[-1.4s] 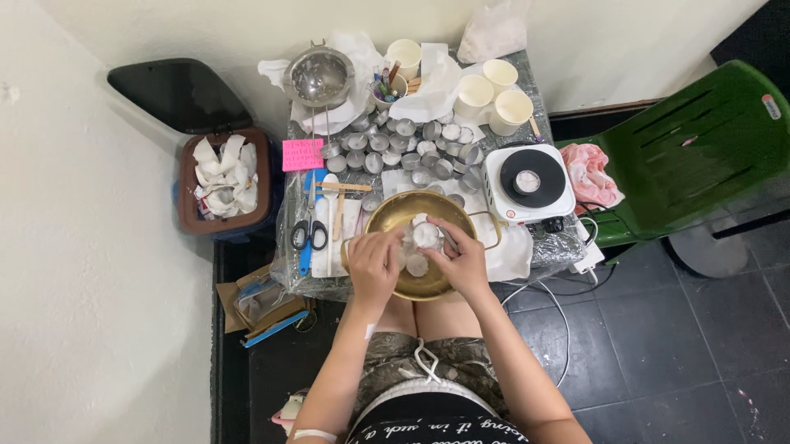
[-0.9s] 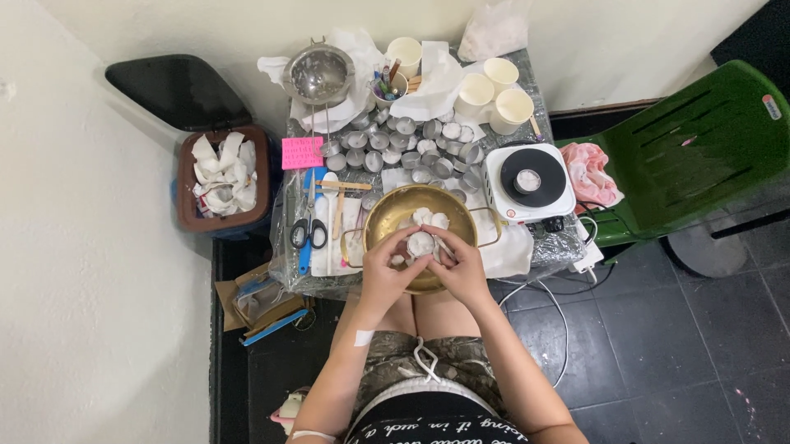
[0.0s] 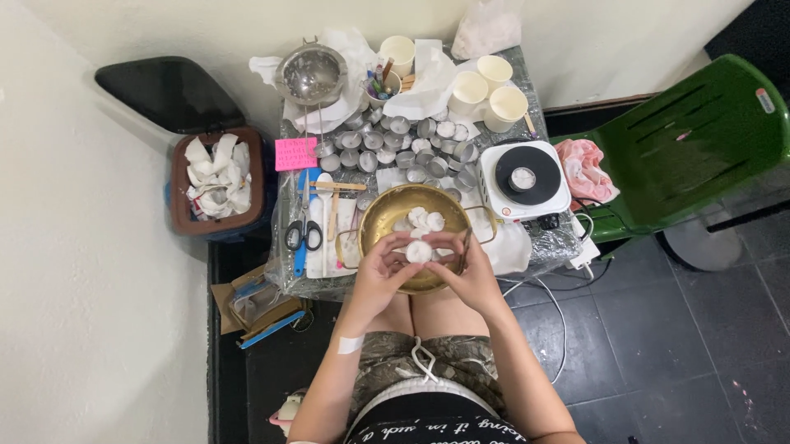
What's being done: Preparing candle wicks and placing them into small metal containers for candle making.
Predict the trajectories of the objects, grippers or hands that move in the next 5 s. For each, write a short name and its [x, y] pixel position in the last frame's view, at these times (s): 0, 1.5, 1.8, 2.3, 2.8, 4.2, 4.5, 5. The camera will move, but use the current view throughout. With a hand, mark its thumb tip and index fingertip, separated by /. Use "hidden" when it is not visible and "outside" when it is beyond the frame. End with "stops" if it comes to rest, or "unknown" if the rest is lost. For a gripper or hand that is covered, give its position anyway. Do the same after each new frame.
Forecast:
wax-filled tealight tin: [418, 252] [544, 175] stops
nearly empty tealight tin: hidden hidden hidden hidden hidden [397, 220] [414, 242] [427, 250]
metal tweezers: hidden [545, 249] [502, 247] [462, 240] [468, 238] [476, 238] [461, 240] [467, 246]
left hand: [418, 265]/[409, 232] [362, 249]/[362, 242] [369, 250]/[365, 235] [370, 250]/[365, 236] [360, 233]/[352, 217] [400, 233]/[399, 204] [412, 261]/[411, 237] [428, 257]/[426, 249]
right hand: [430, 262]/[445, 240] [576, 224]/[551, 238] [517, 223]/[502, 236] [449, 246]/[452, 236] [455, 245]/[458, 235] [449, 251]/[461, 249] [430, 259]/[445, 249] [440, 259]/[457, 260]

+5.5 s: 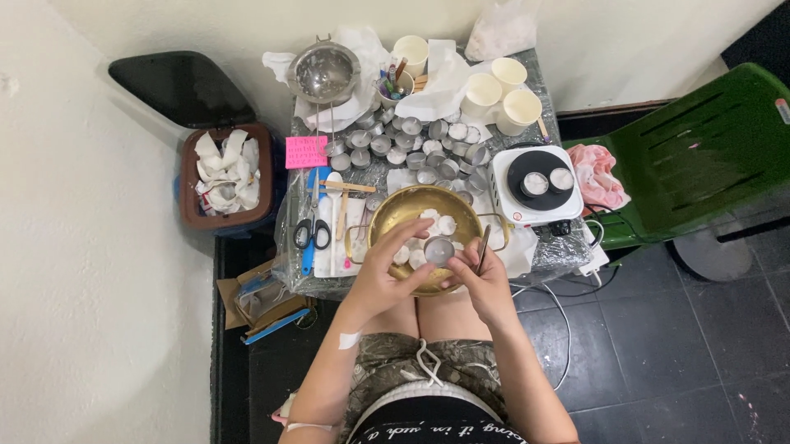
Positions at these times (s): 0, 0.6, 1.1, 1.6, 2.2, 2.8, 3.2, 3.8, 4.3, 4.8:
nearly empty tealight tin: [438, 252] [444, 250] [443, 251] [454, 258] [436, 237] [440, 241] [429, 241] [424, 256] [425, 259] [428, 268]
metal tweezers: [483, 249] [477, 250] [474, 249] [474, 243] [473, 234] [484, 240] [473, 249] [471, 257] stops
left hand: [431, 266]/[429, 227] [435, 266]/[430, 241] [436, 266]/[427, 244] [444, 272]/[442, 246] [428, 254]/[421, 241] [422, 255]/[414, 241] [431, 258]/[430, 226] [416, 264]/[434, 243] [425, 266]/[434, 244] [433, 272]/[436, 252]
right hand: [454, 260]/[471, 263] [459, 255]/[463, 258] [460, 253]/[452, 248] [440, 265]/[435, 250] [439, 249]/[460, 241] [445, 257]/[471, 245] [437, 262]/[461, 255] [453, 263]/[459, 251] [453, 265]/[465, 253] [458, 260]/[468, 253]

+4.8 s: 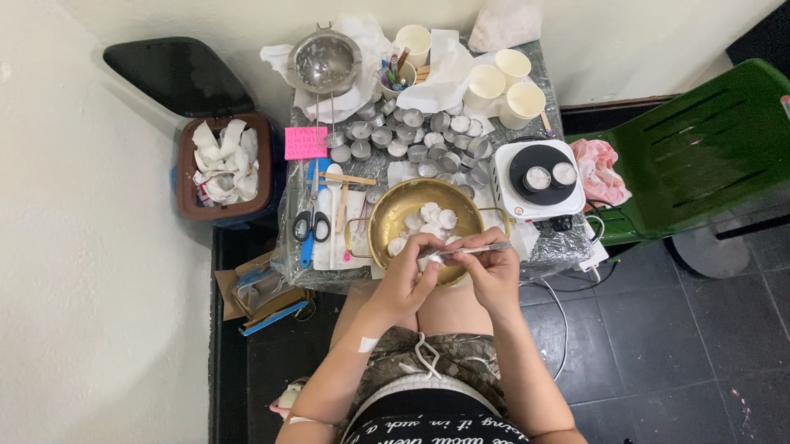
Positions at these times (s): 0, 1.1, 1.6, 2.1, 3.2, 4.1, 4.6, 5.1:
nearly empty tealight tin: [430, 259] [431, 259] [428, 257] [422, 254] [424, 259] [420, 243] [421, 248] [423, 251]
metal tweezers: [473, 249] [473, 251] [472, 246] [477, 243] [479, 247] [483, 229] [474, 244] [476, 247]
left hand: [435, 263]/[437, 243] [439, 265]/[437, 248] [434, 263]/[435, 248] [434, 259]/[434, 247] [439, 272]/[431, 237] [434, 257]/[416, 222] [427, 257]/[427, 239] [429, 258]/[431, 243]
right hand: [459, 252]/[470, 245] [458, 254]/[471, 247] [460, 249]/[469, 243] [463, 246]/[474, 239] [457, 255]/[473, 243] [458, 236]/[471, 226] [452, 250]/[465, 239] [453, 251]/[467, 242]

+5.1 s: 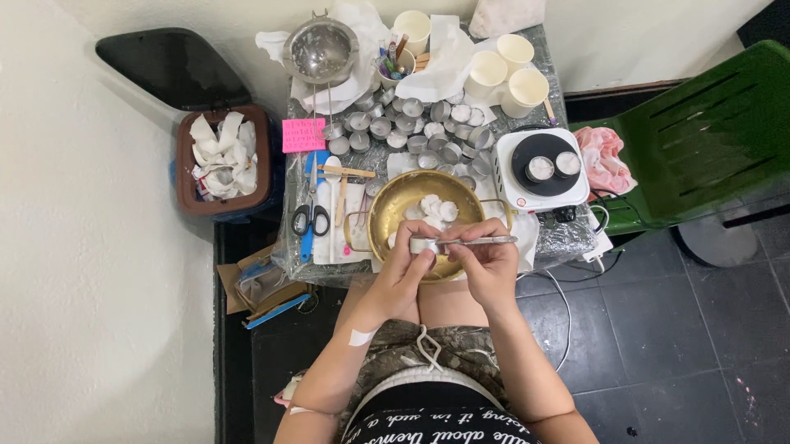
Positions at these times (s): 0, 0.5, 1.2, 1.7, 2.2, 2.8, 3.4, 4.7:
nearly empty tealight tin: [423, 245] [433, 251] [421, 237] [410, 235] [424, 242] [429, 253] [438, 257] [415, 238]
metal tweezers: [478, 241] [476, 240] [475, 224] [482, 223] [491, 265] [481, 259] [482, 248] [505, 231]
left hand: [430, 252]/[431, 237] [441, 260]/[437, 238] [429, 254]/[431, 223] [387, 230]/[424, 214] [429, 257]/[426, 227] [442, 267]/[430, 237] [447, 269]/[438, 239] [399, 235]/[409, 221]
right hand: [454, 245]/[468, 236] [453, 245]/[467, 235] [458, 229]/[469, 218] [466, 227]/[472, 217] [464, 260]/[483, 258] [459, 258]/[474, 253] [463, 245]/[475, 242] [485, 229]/[471, 232]

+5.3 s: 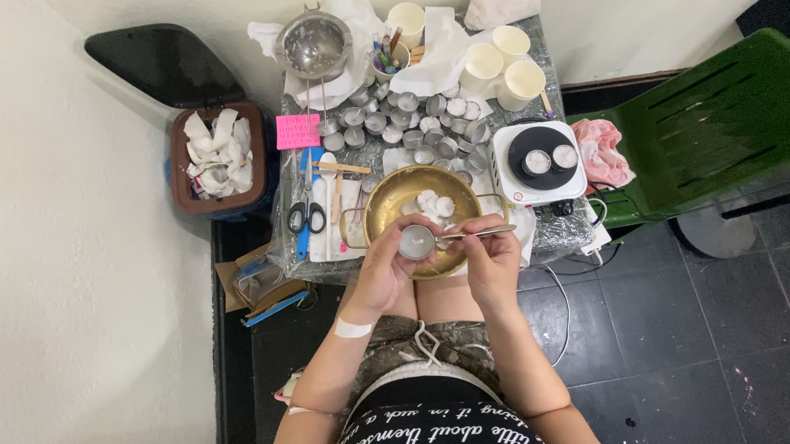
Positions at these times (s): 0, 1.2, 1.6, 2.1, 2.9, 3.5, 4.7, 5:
nearly empty tealight tin: [416, 242] [415, 235] [414, 230] [410, 227] [550, 134] stops
metal tweezers: [476, 233] [492, 231] [487, 218] [517, 180] [568, 114] [595, 91] [449, 222] [530, 203]
left hand: [394, 227]/[424, 222] [395, 223]/[420, 215] [408, 227]/[421, 215] [413, 234]/[409, 211] [416, 238]/[414, 217] [414, 238]/[411, 218] [376, 222]/[371, 199] [379, 225]/[375, 203]
right hand: [466, 234]/[472, 227] [450, 236]/[475, 239] [452, 222]/[473, 230] [426, 247]/[439, 224] [536, 142]/[560, 130] [560, 105]/[589, 102] [446, 228]/[443, 214] [523, 210]/[535, 208]

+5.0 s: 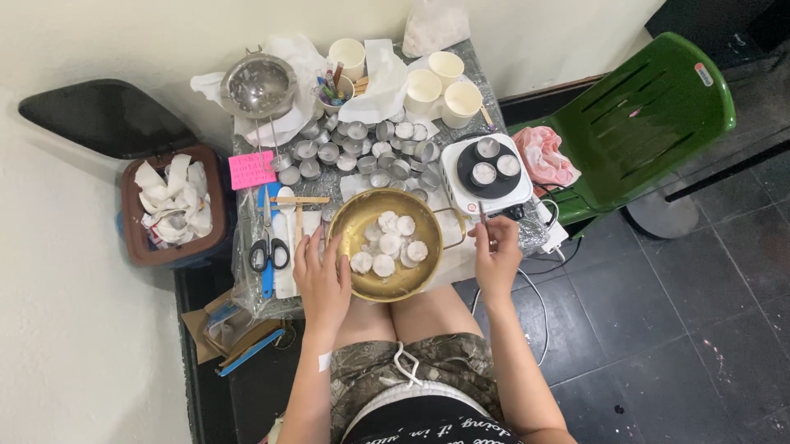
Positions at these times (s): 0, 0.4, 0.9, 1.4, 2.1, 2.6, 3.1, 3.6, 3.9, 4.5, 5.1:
metal tweezers: [483, 220] [469, 251] [458, 249] [458, 249] [458, 249] [458, 249] [458, 249] [458, 249] [460, 251] [494, 242] [538, 220]
thin pink-tipped tool: [312, 278] [312, 278] [312, 278] [312, 278] [312, 278] [312, 278] [312, 278] [312, 278] [309, 275] [303, 269] [279, 240]
left hand: [344, 258]/[337, 237] [347, 261]/[340, 240] [349, 260]/[340, 242] [359, 210]/[349, 197] [333, 242]/[324, 230] [334, 245]/[329, 233] [335, 251]/[331, 238] [308, 245]/[305, 241] [327, 245]/[319, 238] [315, 276]/[308, 259] [283, 243]/[271, 228]
right hand: [479, 226]/[489, 223] [469, 252]/[478, 251] [461, 244]/[471, 240] [509, 220]/[528, 213] [512, 219]/[527, 215] [508, 220]/[527, 207] [438, 257]/[439, 244] [481, 239]/[481, 233] [455, 255]/[460, 239] [498, 252]/[497, 242] [526, 223]/[532, 214]

